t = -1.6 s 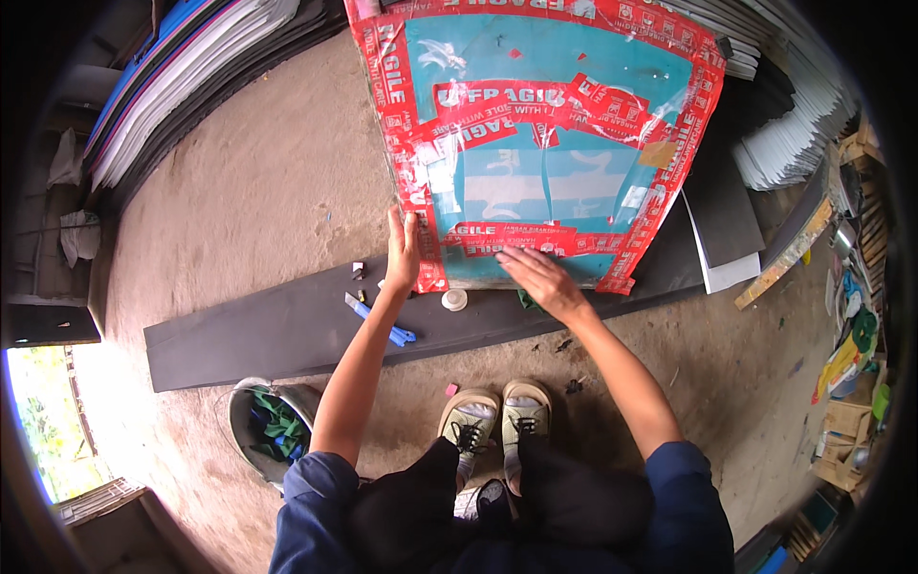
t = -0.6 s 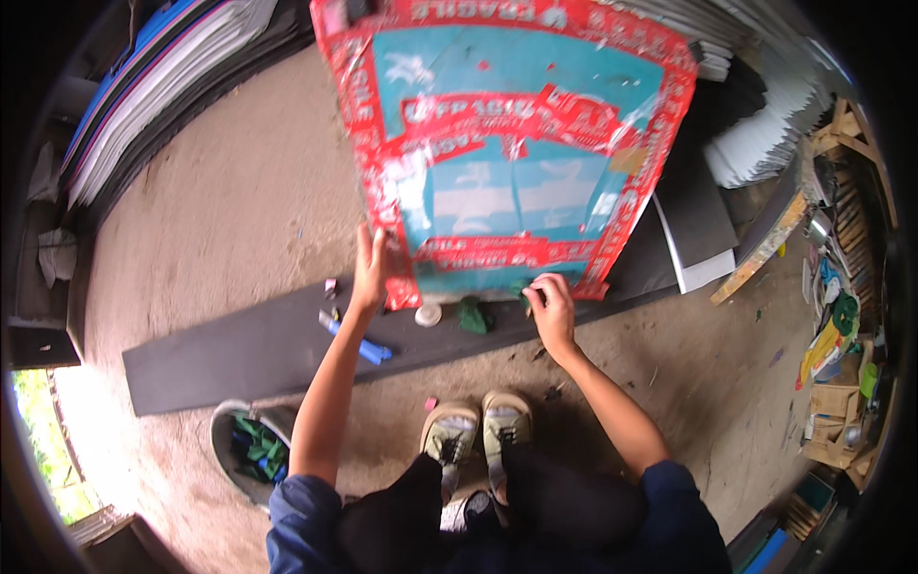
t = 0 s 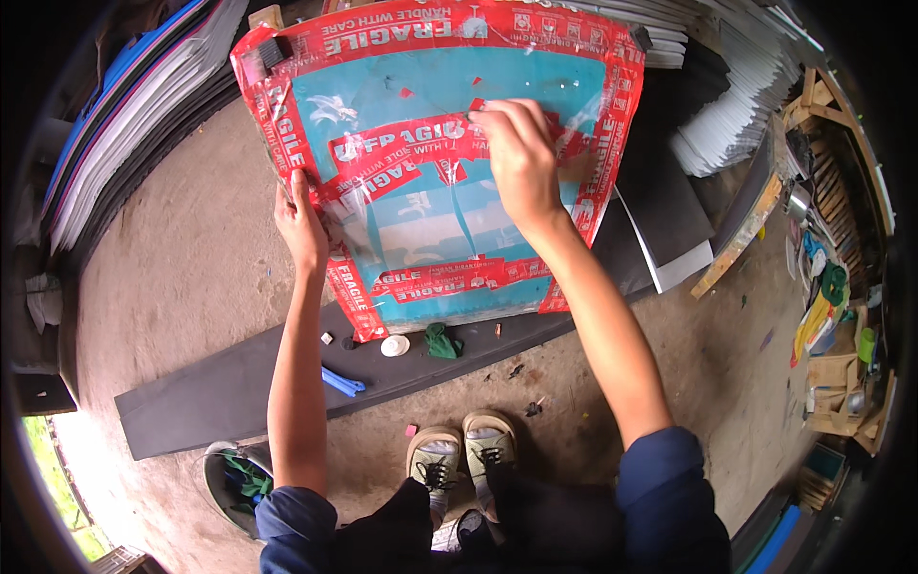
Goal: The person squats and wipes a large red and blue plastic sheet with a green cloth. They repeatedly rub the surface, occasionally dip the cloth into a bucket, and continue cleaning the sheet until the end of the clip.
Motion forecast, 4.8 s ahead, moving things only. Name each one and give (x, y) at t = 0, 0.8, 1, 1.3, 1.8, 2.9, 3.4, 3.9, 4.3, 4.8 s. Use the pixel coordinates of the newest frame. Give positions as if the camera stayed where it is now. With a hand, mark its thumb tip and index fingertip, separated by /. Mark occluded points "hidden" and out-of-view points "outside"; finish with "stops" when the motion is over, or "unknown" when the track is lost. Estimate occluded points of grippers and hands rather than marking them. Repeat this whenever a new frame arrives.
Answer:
small green cloth: (442, 342) (442, 342) (442, 342) (442, 342) (442, 342) (449, 317) (566, 120) (450, 112) (519, 113) (542, 101)
right hand: (507, 121)/(501, 111) (544, 121)/(531, 108) (550, 119)/(537, 110) (557, 123)/(545, 110) (548, 122)/(529, 112) (470, 317)/(476, 310) (579, 141)/(589, 119) (446, 168)/(455, 119) (497, 164)/(508, 121) (489, 150)/(506, 110)

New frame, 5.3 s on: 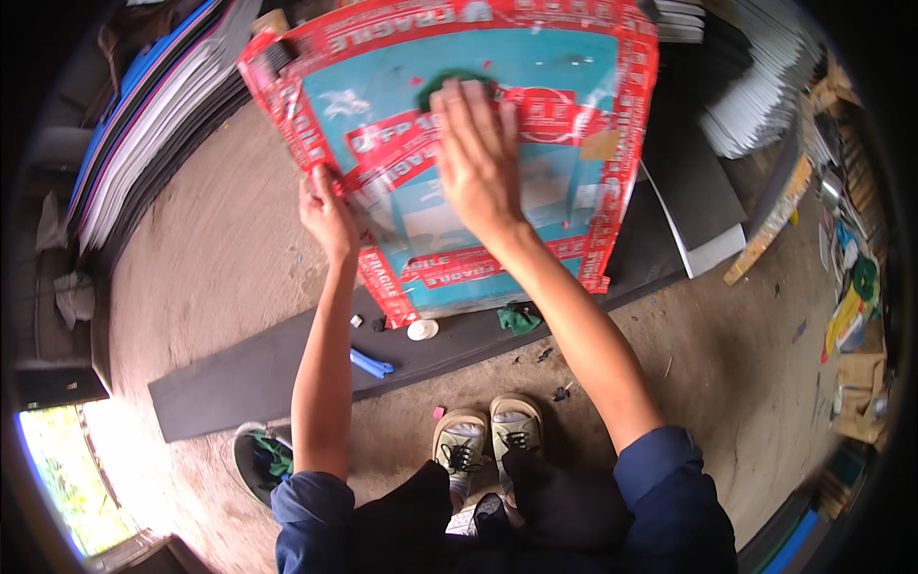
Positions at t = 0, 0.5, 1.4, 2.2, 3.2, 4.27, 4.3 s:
small green cloth: (450, 89) (375, 121) (451, 330) stops
green cloth: (518, 317) (518, 317) (518, 317) (508, 326) (463, 262) (398, 107) (418, 103)
left hand: (316, 166)/(330, 172) (325, 165)/(338, 170) (372, 239)/(355, 220) (387, 311)/(383, 301) (368, 291)/(364, 277) (314, 152)/(330, 158) (314, 152)/(331, 158)
right hand: (445, 141)/(449, 95) (400, 168)/(381, 133) (509, 336)/(493, 332) (518, 294)/(517, 303) (477, 217)/(475, 205) (425, 163)/(388, 126) (439, 159)/(403, 123)

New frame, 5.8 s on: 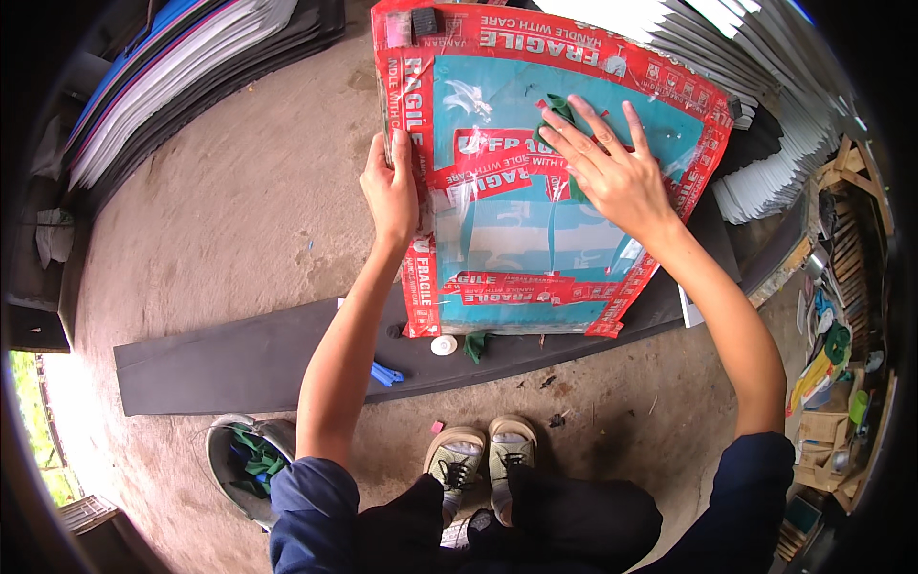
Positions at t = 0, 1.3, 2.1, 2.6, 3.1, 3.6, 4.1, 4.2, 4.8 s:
small green cloth: (476, 346) (476, 345) (564, 150) (540, 125) (482, 112) (472, 136) (502, 142) (598, 132) (593, 122)
green cloth: (561, 121) hidden (512, 347) stops
left hand: (399, 132)/(410, 148) (438, 144)/(412, 136) stops
right hand: (566, 165)/(538, 129) (483, 351)/(481, 338) (567, 147)/(565, 135) (548, 148)/(532, 132) (508, 133)/(492, 117) (500, 155)/(481, 143) (513, 162)/(502, 148) (582, 150)/(574, 138) (558, 126)/(552, 104)

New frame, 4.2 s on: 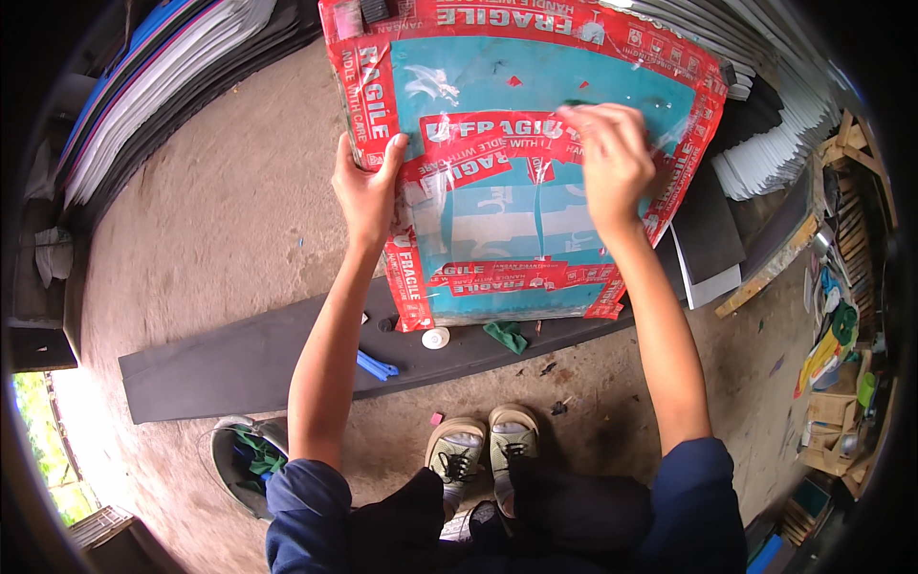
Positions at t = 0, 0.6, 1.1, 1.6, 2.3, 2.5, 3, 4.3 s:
small green cloth: (577, 106) (568, 96) (560, 88) (661, 129) (609, 324) (608, 319) (596, 319) (510, 337)
left hand: (401, 136)/(381, 136) (405, 136)/(385, 137) (401, 136)/(378, 136) (405, 143)/(380, 140) (406, 354)/(379, 310) (374, 373)/(351, 332) (397, 333)/(372, 300) (451, 359)/(426, 326)
right hand: (565, 127)/(554, 114) (537, 104)/(527, 80) (552, 109)/(551, 100) (661, 139)/(661, 130) (599, 329)/(608, 312) (607, 321)/(613, 312) (595, 316)/(602, 312) (506, 341)/(514, 322)

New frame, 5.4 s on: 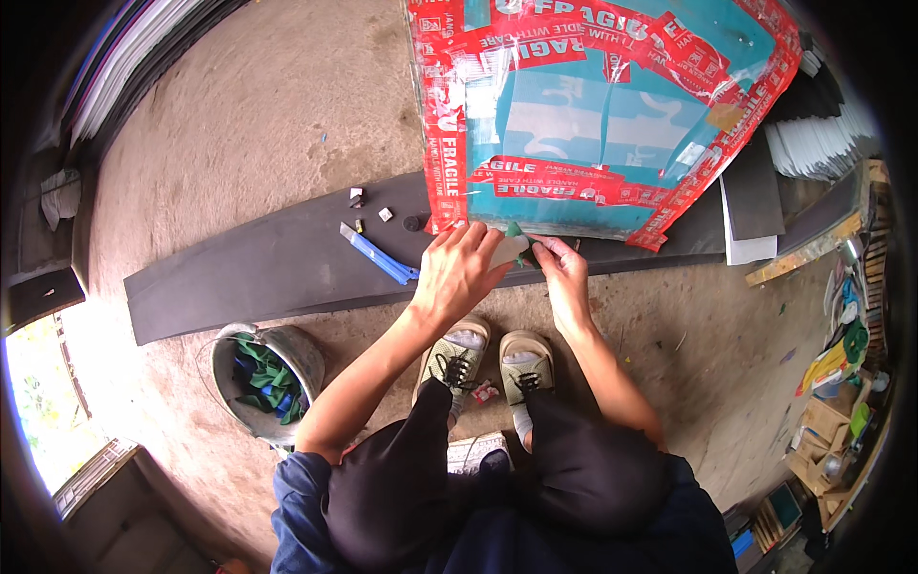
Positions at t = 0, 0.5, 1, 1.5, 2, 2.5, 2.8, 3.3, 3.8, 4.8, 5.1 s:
small green cloth: (522, 244) (633, 237) (584, 200) (634, 216) (624, 219) (641, 212) (628, 219) (623, 221) hidden hidden (549, 194)
small white plastic bottle: (505, 251) (457, 248) stops
left hand: (505, 263)/(498, 236) (461, 261)/(449, 229) (436, 185)/(407, 151) (442, 182)/(424, 159) (447, 183)/(428, 165) (448, 184)/(427, 166) (446, 184)/(427, 155) (445, 186)/(421, 154) (447, 184)/(419, 155) (456, 181)/(429, 160) (454, 181)/(429, 163)
right hand: (535, 242)/(526, 232) (640, 226)/(640, 223) (590, 207)/(594, 204) (628, 203)/(633, 203) (618, 207)/(624, 205) (621, 202)/(625, 200) (624, 205)/(628, 202) (617, 208)/(623, 206) (579, 200)/(583, 199) (565, 205)/(559, 198) (556, 214)/(547, 201)

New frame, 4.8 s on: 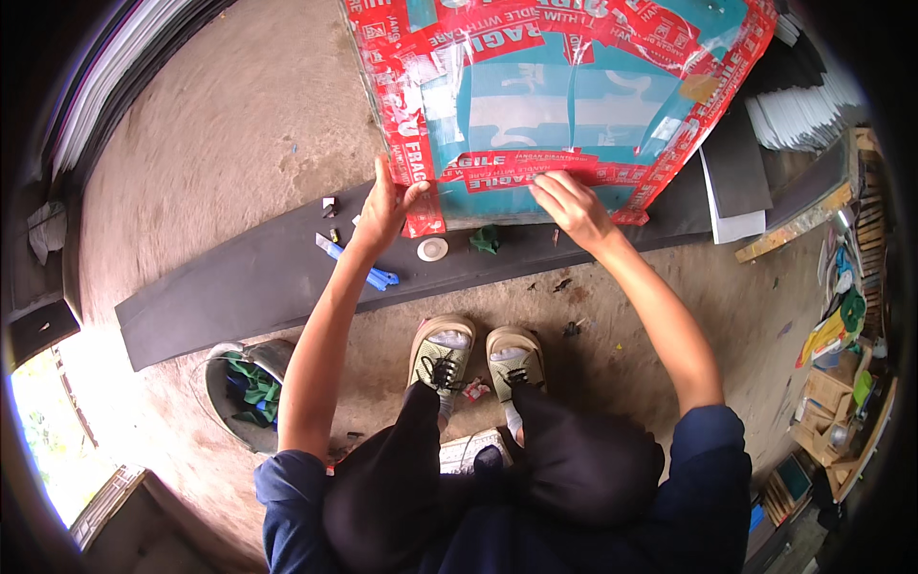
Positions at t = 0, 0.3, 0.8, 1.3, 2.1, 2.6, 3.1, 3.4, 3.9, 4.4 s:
small green cloth: hidden (521, 187) (528, 180) hidden hidden (573, 203) (566, 222) (561, 234) stops
green cloth: (485, 240) (485, 240) (485, 240) (485, 240) (485, 240) (485, 240) (485, 240) (485, 240) (496, 238) (596, 200)
left hand: (425, 183)/(398, 164) (424, 183)/(398, 166) (421, 186)/(390, 158) (417, 185)/(393, 157) (409, 187)/(388, 156) (420, 187)/(393, 157) (420, 187)/(392, 160) (421, 186)/(399, 165) (426, 187)/(405, 169) (409, 192)/(373, 146)
right hand: (539, 198)/(532, 191) (531, 208)/(519, 195) (531, 198)/(524, 190) (533, 196)/(528, 193) (577, 189)/(579, 185) (557, 192)/(559, 190) (563, 193)/(561, 189) (559, 225)/(554, 219) (500, 245)/(495, 237) (600, 198)/(613, 193)

